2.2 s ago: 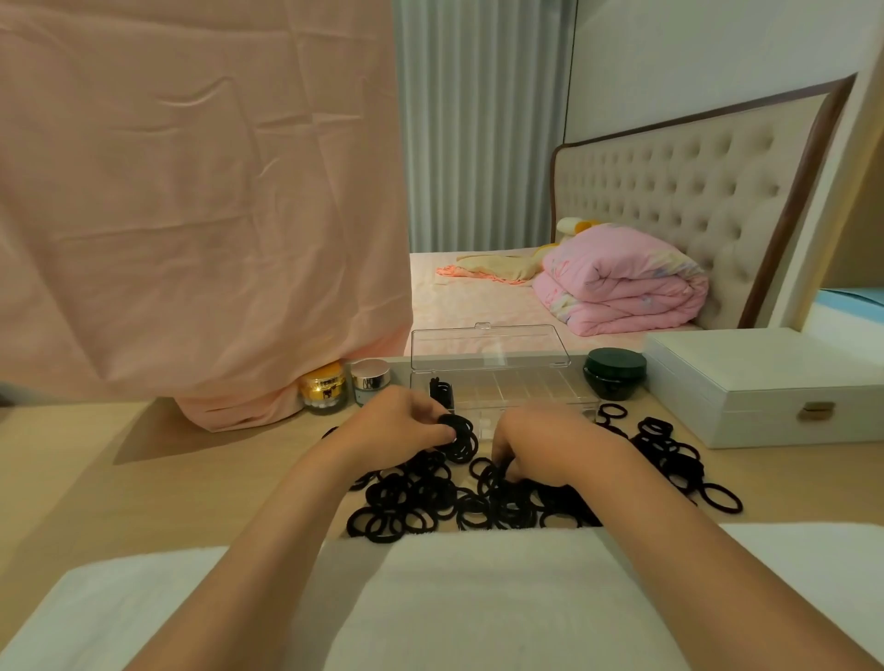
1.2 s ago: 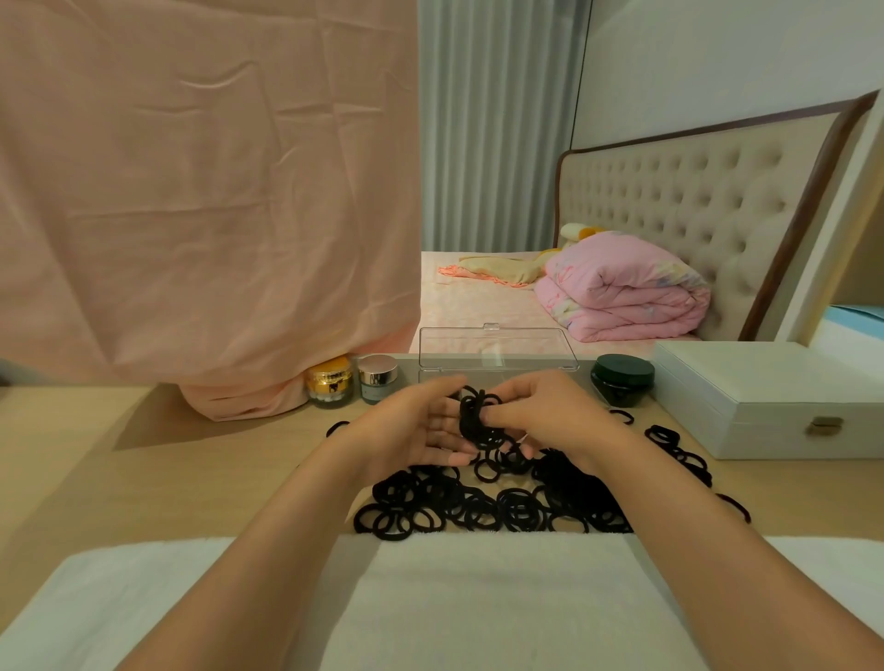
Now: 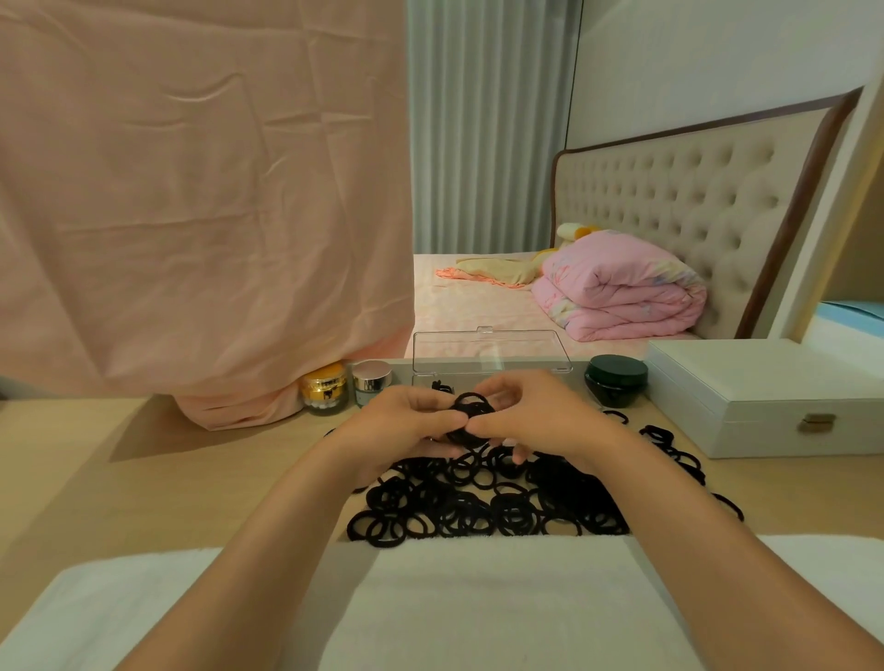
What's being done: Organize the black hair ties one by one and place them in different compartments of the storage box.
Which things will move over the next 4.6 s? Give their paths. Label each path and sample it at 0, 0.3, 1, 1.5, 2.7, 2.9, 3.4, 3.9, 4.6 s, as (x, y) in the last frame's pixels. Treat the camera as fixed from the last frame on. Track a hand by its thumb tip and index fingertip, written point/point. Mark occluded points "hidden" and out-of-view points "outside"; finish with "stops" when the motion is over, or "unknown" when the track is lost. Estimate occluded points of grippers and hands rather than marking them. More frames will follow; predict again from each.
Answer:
bunch of black hair ties: (470, 419) (467, 369) (443, 401) (454, 412) (466, 415) stops
bunch of black hair ties: hidden hidden hidden hidden (459, 468) (463, 460) (476, 433) (453, 437) (451, 437)
left hand: (463, 420)/(476, 413) (464, 361)/(459, 355) (444, 394)/(451, 363) (453, 400)/(457, 366) (461, 466)/(481, 445) (468, 453)/(472, 455) (466, 435)/(469, 433) (450, 440)/(456, 438) (443, 427)/(445, 437)
right hand: (468, 426)/(471, 400) (466, 372)/(466, 372) (469, 393)/(473, 388) (477, 387)/(456, 397) (485, 467)/(498, 458) (492, 462)/(487, 461) (473, 436)/(459, 425) (483, 442)/(476, 416) (499, 462)/(495, 464)

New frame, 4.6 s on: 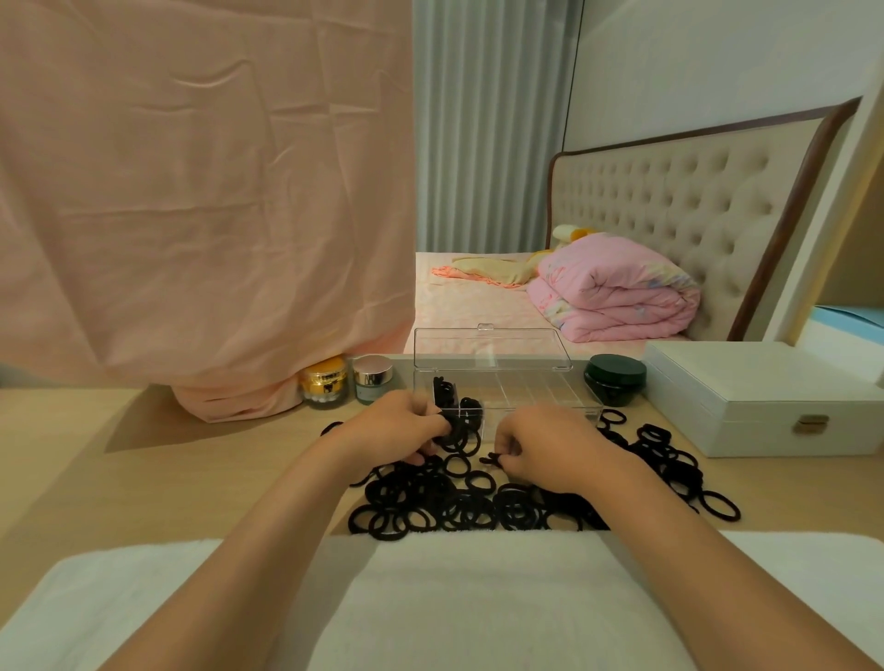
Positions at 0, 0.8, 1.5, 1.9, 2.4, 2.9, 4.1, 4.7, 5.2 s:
bunch of black hair ties: (454, 432) (468, 420) (458, 424) (467, 419) (469, 387) (459, 379) (450, 390) (457, 387) (457, 387)
left hand: (446, 422)/(448, 432) (461, 408)/(469, 418) (460, 421)/(459, 417) (468, 425)/(473, 414) (462, 377)/(460, 369) (440, 382)/(447, 356) (462, 397)/(466, 361) (386, 436)/(390, 409) (376, 409)/(396, 394)
right hand: (501, 458)/(497, 460) (475, 409)/(471, 406) (472, 414)/(464, 387) (468, 406)/(464, 385) (475, 379)/(472, 379) (458, 369)/(472, 381) (470, 387)/(464, 405) (434, 442)/(411, 438) (457, 443)/(424, 437)

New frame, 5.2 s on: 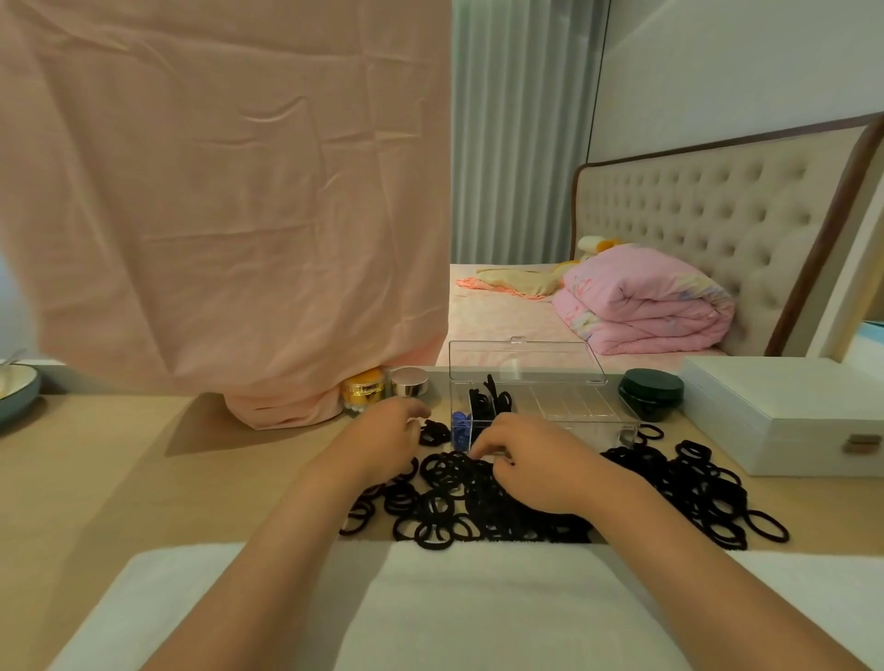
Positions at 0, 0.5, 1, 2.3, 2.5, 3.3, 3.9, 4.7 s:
bunch of black hair ties: (432, 433) (432, 438) (438, 430) (486, 435) (491, 431) (525, 383) (517, 407) (527, 422)
left hand: (417, 420)/(434, 406) (426, 441)/(428, 436) (443, 419)/(435, 437) (481, 446)/(485, 445) (483, 439)/(497, 430) (487, 395)/(499, 377) (510, 401)/(518, 377) (486, 396)/(505, 382)
right hand: (497, 454)/(463, 448) (493, 451)/(458, 443) (483, 498)/(477, 487) (485, 433)/(491, 421) (488, 430)/(484, 428) (521, 376)/(533, 393) (528, 403)/(533, 409) (538, 390)/(521, 385)

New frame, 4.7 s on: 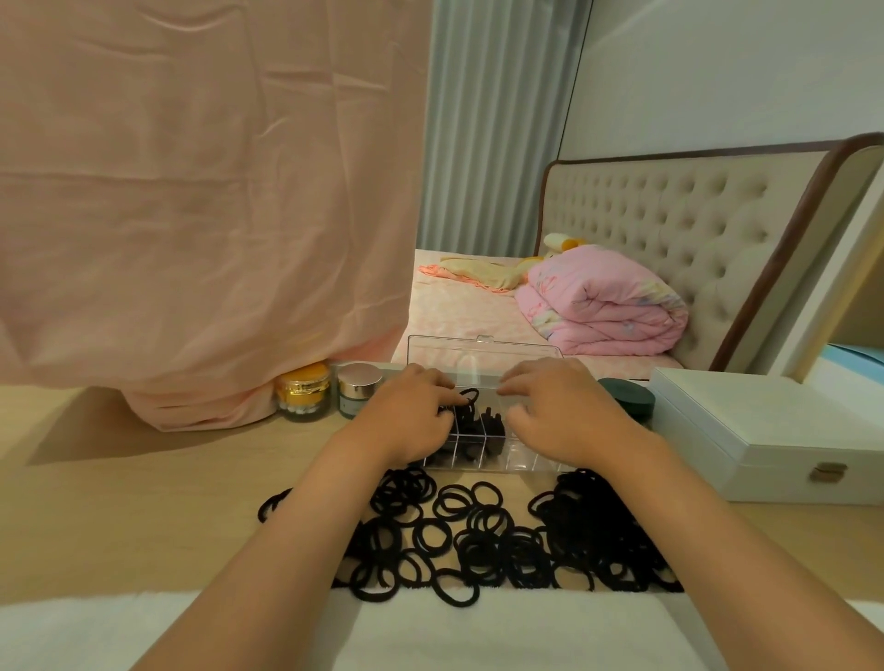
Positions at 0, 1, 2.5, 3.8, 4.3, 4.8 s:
black hair tie: (470, 397) (481, 370) (488, 406) hidden hidden hidden
bunch of black hair ties: hidden hidden hidden hidden (514, 537) (491, 466)
left hand: (448, 404)/(470, 388) (453, 390)/(456, 387) (470, 404)/(474, 381) (467, 495)/(446, 443) (517, 556)/(516, 534) (493, 456)/(487, 476)
right hand: (508, 402)/(488, 394) (490, 365)/(483, 370) (497, 390)/(477, 384) (505, 490)/(486, 464) (541, 578)/(505, 531) (528, 539)/(517, 509)

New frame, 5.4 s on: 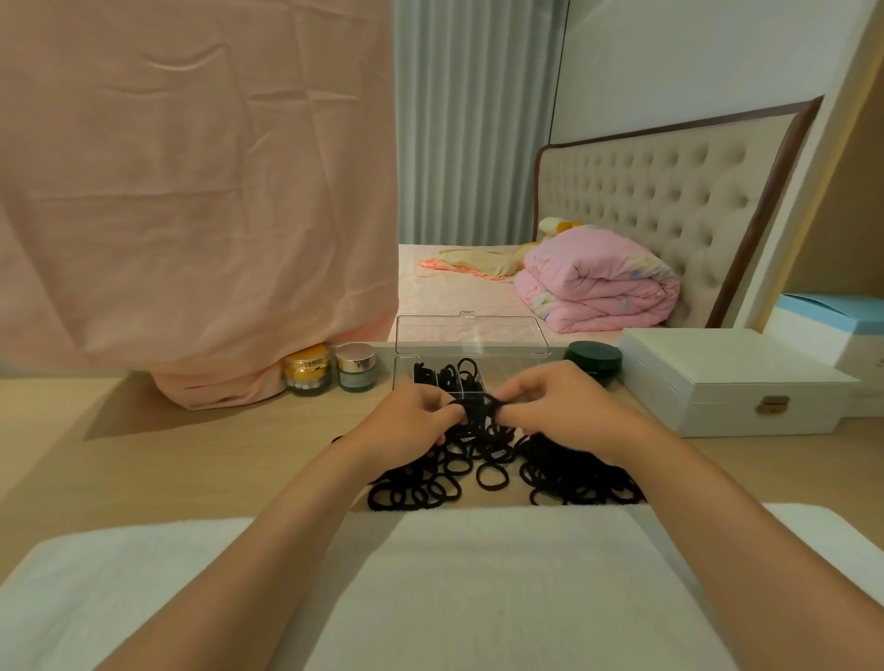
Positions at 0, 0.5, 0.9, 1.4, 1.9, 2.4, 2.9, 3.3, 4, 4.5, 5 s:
bunch of black hair ties: (477, 411) (479, 414) (467, 409) (470, 407) (431, 410) (448, 406) (470, 415) (467, 420) (464, 404) (474, 380) (495, 349)
left hand: (464, 402)/(464, 423) (486, 398)/(486, 414) (463, 404)/(465, 411) (485, 401)/(479, 410) (439, 405)/(437, 414) (443, 403)/(441, 407) (457, 408)/(470, 414) (469, 408)/(472, 420) (461, 384)/(471, 398) (473, 389)/(483, 376) (474, 356)/(474, 338)
right hand: (493, 412)/(482, 402) (482, 410)/(484, 404) (497, 388)/(497, 382) (472, 395)/(477, 397) (494, 458)/(478, 427) (476, 408)/(471, 421) (473, 421)/(478, 443) (471, 429)/(481, 449) (468, 402)/(474, 388) (473, 380)/(466, 367) (488, 345)/(496, 353)

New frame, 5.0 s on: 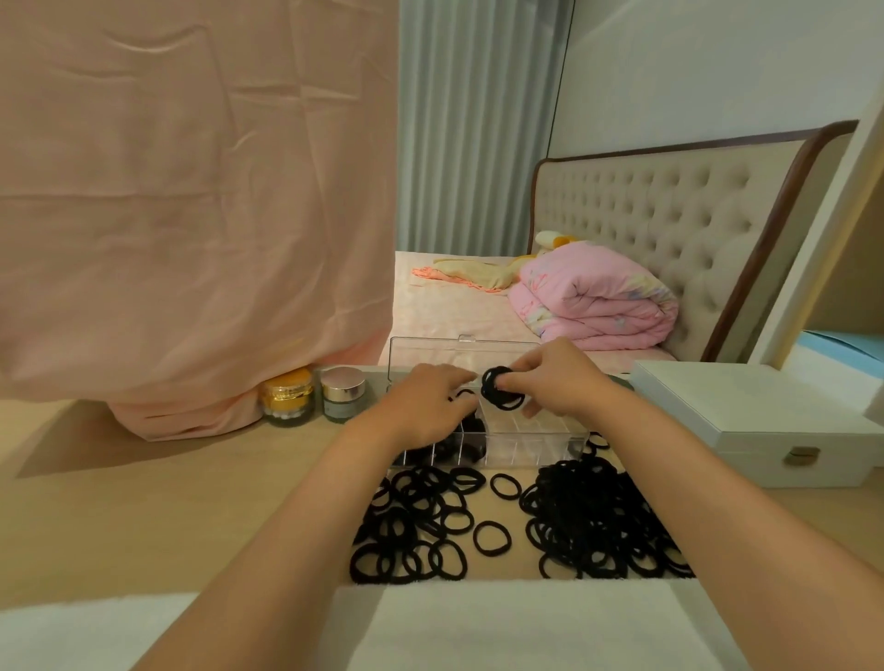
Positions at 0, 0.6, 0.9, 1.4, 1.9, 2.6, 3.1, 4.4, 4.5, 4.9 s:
bunch of black hair ties: (503, 387) (492, 417) (495, 427) stops
bunch of black hair ties: hidden hidden hidden hidden hidden (376, 499) (380, 505) (375, 520) (374, 521) (377, 477)
left hand: (477, 392)/(476, 369) (486, 421)/(497, 385) (488, 427)/(492, 386) (489, 432)/(493, 387) (473, 407)/(478, 372) (376, 505)/(419, 485) (379, 497)/(408, 470) (380, 516)/(387, 493) (379, 512)/(387, 491) (386, 477)/(393, 474)
right hand: (494, 380)/(502, 389) (501, 412)/(499, 400) (520, 389)/(496, 384) (518, 397)/(489, 395) (514, 396)/(484, 392) (453, 495)/(425, 486) (442, 517)/(429, 483) (457, 484)/(432, 460) (454, 493)/(432, 464) (458, 499)/(455, 505)

